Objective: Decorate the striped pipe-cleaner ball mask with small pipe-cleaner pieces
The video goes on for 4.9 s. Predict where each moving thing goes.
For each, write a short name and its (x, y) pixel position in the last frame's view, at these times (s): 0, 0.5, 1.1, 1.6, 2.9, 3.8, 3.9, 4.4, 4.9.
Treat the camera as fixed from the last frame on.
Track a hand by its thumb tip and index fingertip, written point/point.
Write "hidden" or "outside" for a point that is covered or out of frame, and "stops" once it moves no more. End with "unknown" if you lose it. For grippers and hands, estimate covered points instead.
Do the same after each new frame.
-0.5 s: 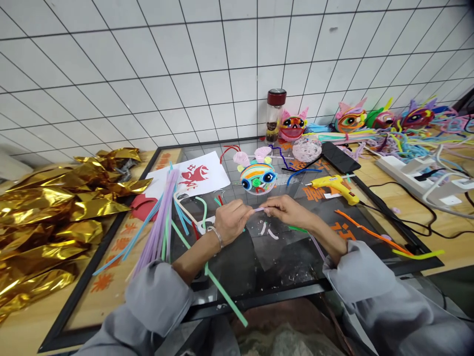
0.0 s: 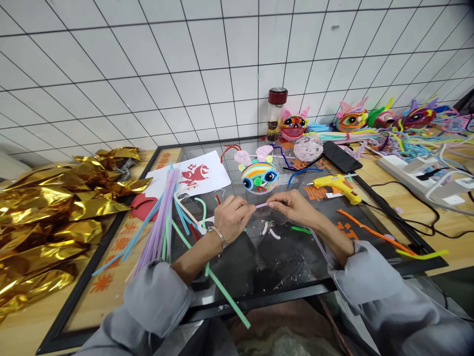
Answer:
light purple pipe cleaner: (261, 206) (261, 205) (260, 204) (259, 206) (252, 194) (252, 196) (253, 196) (257, 197) (256, 202)
left hand: (254, 210)/(253, 211) (255, 208)/(252, 211) (253, 207)/(256, 207) (255, 210)/(258, 210) (248, 196)/(247, 201) (251, 196)/(247, 199) (252, 196)/(249, 200) (250, 201)/(254, 198) (252, 204)/(255, 203)
right hand: (267, 205)/(267, 210) (268, 204)/(268, 210) (265, 205)/(262, 207) (263, 207)/(260, 210) (260, 201)/(257, 195) (258, 200)/(257, 204) (259, 199)/(258, 203) (262, 198)/(262, 203) (260, 202)/(261, 210)

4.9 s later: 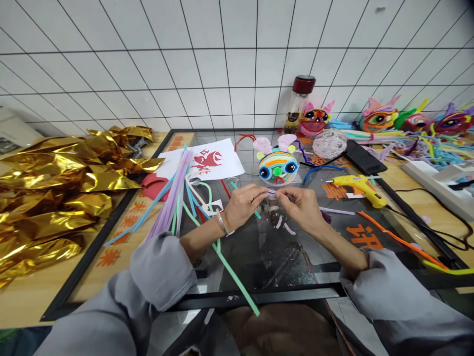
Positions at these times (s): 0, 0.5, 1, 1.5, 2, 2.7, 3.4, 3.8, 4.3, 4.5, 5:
light purple pipe cleaner: (273, 194) (272, 193) (270, 193) (268, 195) (268, 194) (256, 192) (274, 187) (271, 185) (271, 184) (271, 187) (270, 194)
left hand: (269, 196)/(272, 194) (268, 195)/(271, 195) (268, 190)/(267, 192) (270, 190)/(269, 197) (271, 192)/(272, 197) (254, 172)/(254, 182) (273, 192)/(266, 202) (267, 186)/(262, 199) (266, 185)/(266, 190) (267, 188)/(269, 189) (265, 190)/(267, 191)
right hand: (278, 194)/(276, 203) (278, 193)/(276, 204) (271, 199)/(273, 213) (268, 200)/(266, 210) (270, 199)/(269, 211) (267, 207)/(265, 216) (276, 192)/(274, 189) (274, 188)/(279, 186) (278, 186)/(279, 188) (278, 189)/(278, 192) (275, 195)/(278, 198)

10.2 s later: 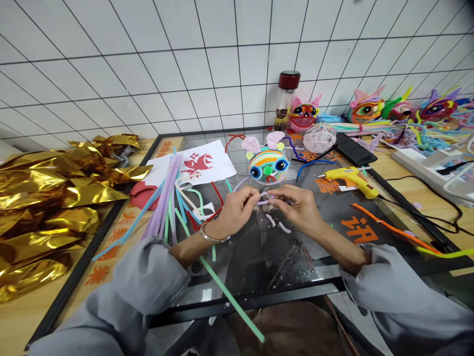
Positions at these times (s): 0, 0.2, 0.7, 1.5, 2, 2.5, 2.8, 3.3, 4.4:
light purple pipe cleaner: (263, 199) (263, 199) (264, 200) (264, 201) (267, 202) (267, 204) (266, 203) (268, 208) (256, 202)
left hand: (258, 196)/(256, 202) (258, 196)/(257, 203) (259, 198)/(258, 204) (266, 203)/(264, 208) (267, 206)/(266, 209) (262, 196)/(260, 205) (260, 193)/(257, 203) (270, 207)/(267, 208) (257, 196)/(254, 200)
right hand: (270, 200)/(265, 195) (271, 200)/(266, 195) (269, 200)/(265, 196) (273, 198)/(270, 201) (275, 200)/(270, 202) (277, 205)/(274, 207) (276, 207)/(273, 209) (277, 208)/(273, 211) (256, 191)/(261, 205)

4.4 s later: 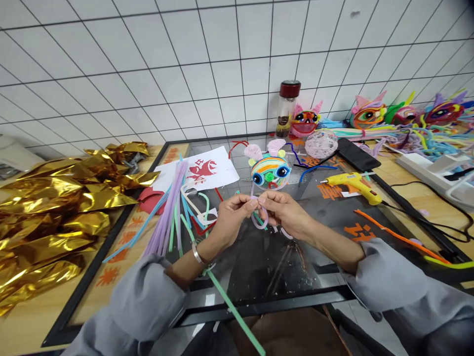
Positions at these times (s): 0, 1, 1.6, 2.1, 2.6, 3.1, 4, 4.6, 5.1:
left hand: (259, 202)/(256, 205) (261, 203)/(259, 210) (260, 202)/(257, 210) (260, 203)/(260, 205) (262, 213)/(261, 216) (261, 202)/(257, 206) (263, 199)/(259, 205) (266, 202)/(264, 205) (255, 204)/(255, 209)
right hand: (258, 198)/(262, 210) (261, 205)/(263, 215) (258, 208)/(261, 219) (263, 206)/(266, 219) (262, 211)/(266, 221) (264, 209)/(260, 212) (266, 210)/(261, 212) (268, 205)/(264, 208) (272, 203)/(270, 209)

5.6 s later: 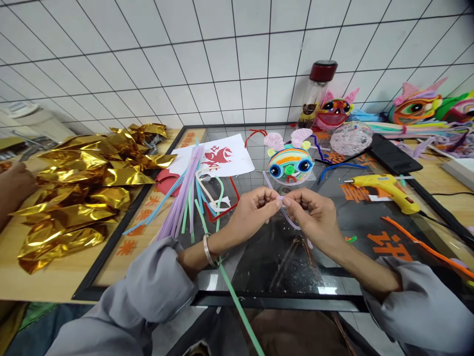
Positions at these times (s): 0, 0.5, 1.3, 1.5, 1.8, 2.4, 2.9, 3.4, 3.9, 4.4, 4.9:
left hand: (284, 202)/(280, 207) (285, 204)/(278, 210) (284, 199)/(277, 207) (285, 201)/(280, 207) (288, 204)/(281, 209) (281, 199)/(274, 204) (277, 202)/(277, 196) (277, 204)/(284, 200) (278, 204)/(281, 206) (280, 208)/(277, 210) (278, 220)/(278, 223)
right hand: (286, 201)/(286, 209) (287, 201)/(287, 211) (288, 200)/(288, 208) (289, 199)/(288, 207) (286, 201)/(286, 208) (285, 203)/(286, 210) (289, 197)/(292, 207) (285, 201)/(287, 211) (284, 204)/(284, 213) (282, 206)/(282, 215) (282, 212)/(279, 219)

